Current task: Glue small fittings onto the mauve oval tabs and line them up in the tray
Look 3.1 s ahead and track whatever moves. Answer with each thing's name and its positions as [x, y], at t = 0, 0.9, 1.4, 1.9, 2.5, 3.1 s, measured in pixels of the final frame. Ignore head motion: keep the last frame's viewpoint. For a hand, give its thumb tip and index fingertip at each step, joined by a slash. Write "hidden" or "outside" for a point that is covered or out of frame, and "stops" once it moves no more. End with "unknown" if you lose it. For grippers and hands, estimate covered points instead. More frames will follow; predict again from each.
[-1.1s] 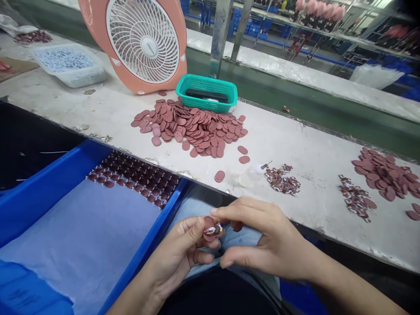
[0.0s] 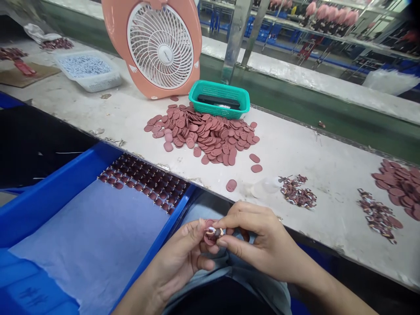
mauve oval tab with metal fitting: [212, 234] [215, 235] [215, 234] [220, 239] [222, 235] [186, 207]
left hand: [207, 221]/[215, 231] [215, 223]/[222, 230] [216, 222]/[220, 229] [216, 224]/[222, 233] [215, 216]/[227, 230] [189, 212]/[185, 215]
right hand: [220, 238]/[210, 233] [224, 241]/[215, 239] [222, 239]/[215, 237] [225, 253]/[217, 229] [230, 241]/[222, 233] [190, 219]/[184, 212]

